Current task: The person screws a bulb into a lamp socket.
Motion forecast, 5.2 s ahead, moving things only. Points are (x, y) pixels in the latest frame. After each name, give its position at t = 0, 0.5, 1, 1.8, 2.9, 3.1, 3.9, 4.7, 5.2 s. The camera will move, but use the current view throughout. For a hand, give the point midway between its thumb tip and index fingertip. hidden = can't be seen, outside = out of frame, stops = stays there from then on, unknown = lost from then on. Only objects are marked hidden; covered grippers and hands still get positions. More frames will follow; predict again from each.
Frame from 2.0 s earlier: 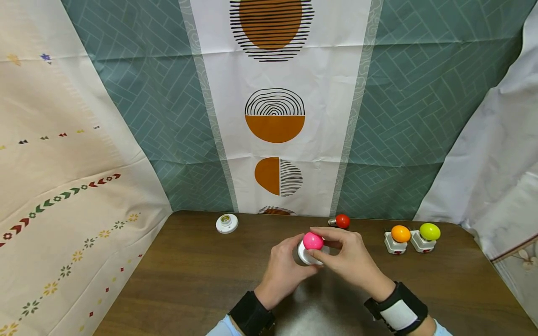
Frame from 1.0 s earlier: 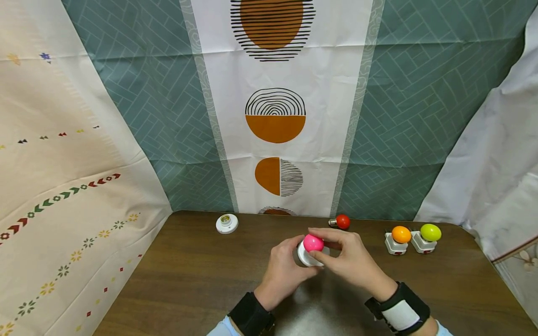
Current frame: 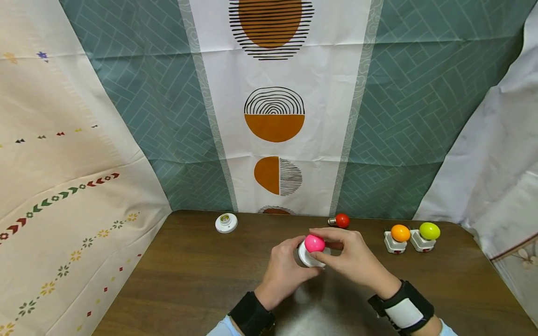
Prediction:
pink light bulb: (314, 243) (314, 244) (313, 242) (309, 237) (312, 242) (312, 245) (319, 245) (359, 229) (366, 229)
round white lamp socket: (311, 256) (310, 258) (310, 256) (310, 249) (311, 254) (312, 256) (315, 256) (354, 240) (361, 240)
left hand: (313, 254) (313, 254) (312, 253) (309, 247) (311, 253) (312, 256) (310, 256) (295, 248) (293, 251)
right hand: (309, 245) (309, 246) (309, 244) (313, 243) (313, 253) (312, 258) (315, 257) (353, 243) (362, 245)

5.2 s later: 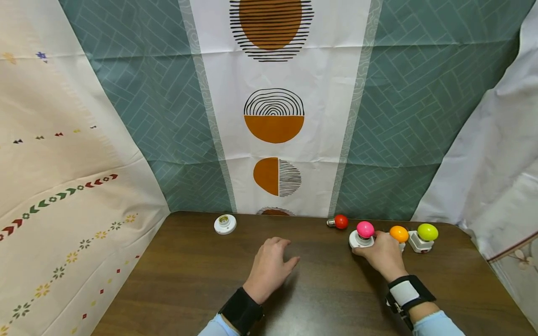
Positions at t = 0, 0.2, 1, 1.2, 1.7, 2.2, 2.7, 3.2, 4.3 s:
left hand: (292, 252) (292, 253) (292, 254) (289, 251) (284, 245) (271, 243) (235, 221) (223, 223) (232, 229)
right hand: (361, 246) (360, 247) (362, 246) (364, 243) (345, 236) (327, 250) stops

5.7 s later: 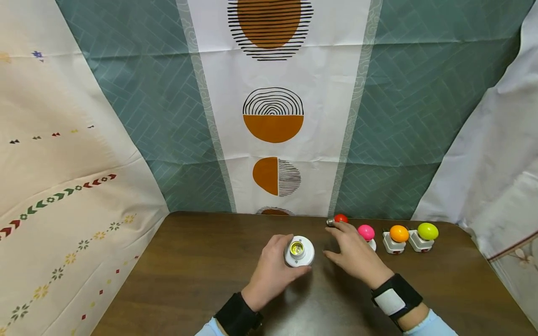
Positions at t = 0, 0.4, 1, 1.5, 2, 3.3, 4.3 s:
red light bulb: (340, 219) (340, 219) hidden hidden (325, 241) (330, 232) (309, 247)
right hand: (323, 241) (321, 234) (321, 229) (323, 230) (321, 243) (323, 231) (305, 248)

